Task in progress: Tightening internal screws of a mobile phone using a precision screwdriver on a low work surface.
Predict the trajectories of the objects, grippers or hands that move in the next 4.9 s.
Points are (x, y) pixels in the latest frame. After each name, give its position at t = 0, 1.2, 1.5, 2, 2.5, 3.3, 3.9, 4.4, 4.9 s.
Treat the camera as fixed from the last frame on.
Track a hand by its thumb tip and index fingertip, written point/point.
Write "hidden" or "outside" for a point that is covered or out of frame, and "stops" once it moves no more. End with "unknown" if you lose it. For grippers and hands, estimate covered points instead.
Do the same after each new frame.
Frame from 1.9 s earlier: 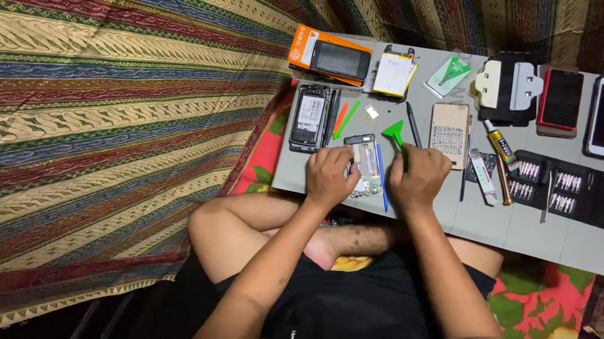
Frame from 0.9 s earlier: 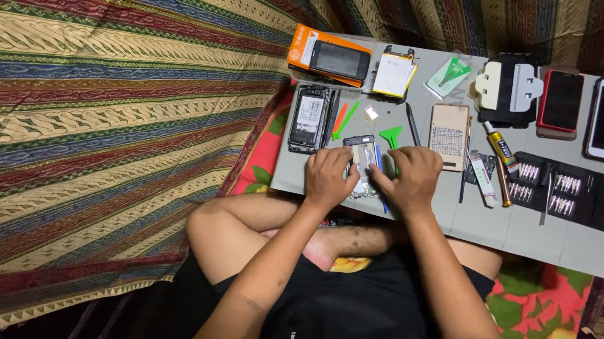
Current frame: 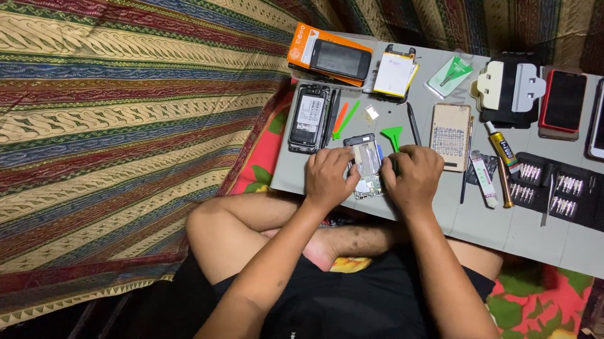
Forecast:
green wide plastic pry tool: (395, 149) (398, 149) (408, 147) stops
blue spudger: (382, 162) (384, 167) (383, 165) (383, 165) (383, 165) (386, 162) (393, 165) (428, 177) (428, 177)
left hand: (355, 164)/(353, 157) (355, 165)/(353, 156) (355, 165)/(353, 156) (356, 165)/(354, 157) (349, 165)/(348, 149) (350, 167)/(346, 152) (351, 168)/(347, 152) (351, 167)/(347, 153) (343, 171)/(340, 153)
right hand: (385, 155)/(392, 159) (399, 156)/(397, 154) (407, 155)/(404, 152) (399, 155)/(399, 153) (354, 194)/(381, 168) (360, 191)/(381, 169) (396, 174)/(394, 165) (380, 176)/(392, 166) (365, 181)/(389, 161)

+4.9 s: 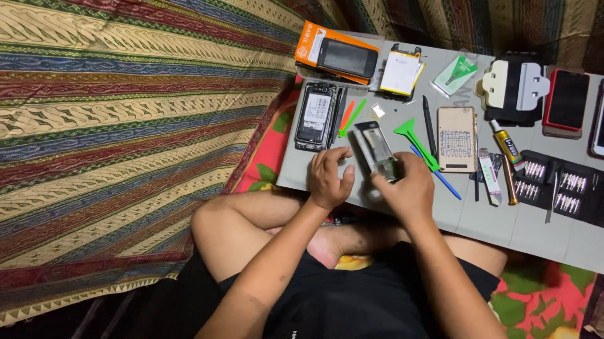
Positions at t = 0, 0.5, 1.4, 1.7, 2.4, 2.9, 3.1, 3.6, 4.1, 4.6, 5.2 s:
opened phone with exposed circuit board: (377, 153) (392, 140) (380, 141) (376, 152) (369, 162) stops
green wide plastic pry tool: (417, 144) (417, 144) (417, 144) (417, 144) (417, 144) (417, 144) (417, 144) (417, 144) (419, 134) stops
blue spudger: (436, 173) (436, 173) (436, 173) (436, 173) (436, 173) (436, 173) (436, 173) (436, 173) (420, 145) (420, 144) (441, 173)
left hand: (351, 167)/(348, 149) (352, 167)/(349, 150) (356, 163)/(349, 145) (359, 157)/(347, 132) (362, 156)/(354, 141) stops
right hand: (372, 177)/(395, 157) (419, 148)/(398, 155) (386, 169)/(400, 157) (370, 177)/(390, 173) (356, 187)/(381, 177) (419, 148)/(434, 146) (414, 150)/(426, 149) (421, 151)/(426, 149) (420, 151)/(419, 149) (418, 151)/(416, 148) (417, 153)/(417, 154)

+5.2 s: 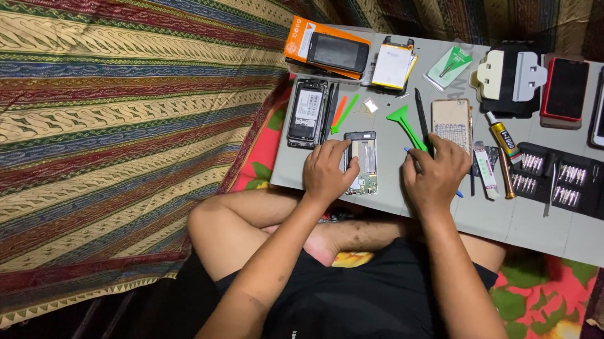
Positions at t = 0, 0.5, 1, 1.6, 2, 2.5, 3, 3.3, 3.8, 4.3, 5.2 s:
blue spudger: (432, 171) (434, 174) (423, 151) (443, 179) (449, 177) (437, 161) (425, 144) (418, 167) (391, 186) (378, 185) (374, 175)
right hand: (411, 151)/(411, 152) (417, 149)/(419, 152) (423, 150)/(423, 150) (432, 159)/(424, 143) (428, 159)/(420, 147) (429, 157)/(418, 143) (427, 160)/(418, 147) (435, 167)/(427, 148) (384, 169)/(383, 163) (367, 169)/(371, 166) (368, 163)/(369, 164)

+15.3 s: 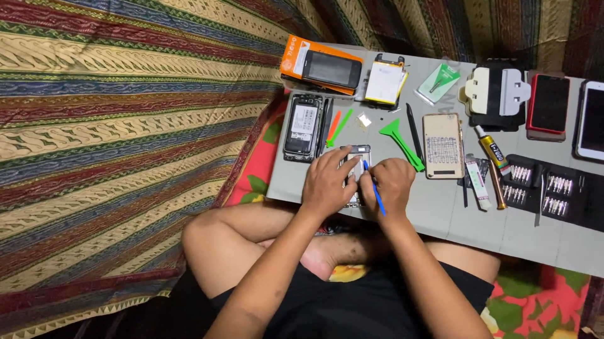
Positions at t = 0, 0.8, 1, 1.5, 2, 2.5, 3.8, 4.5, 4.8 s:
left hand: (353, 175)/(358, 158) (353, 175)/(358, 158) (353, 176)/(359, 158) (353, 175)/(359, 158) (354, 178)/(360, 160) (133, 278)/(99, 251) (364, 169)/(359, 165) (364, 170)/(364, 161) (364, 170)/(364, 161)

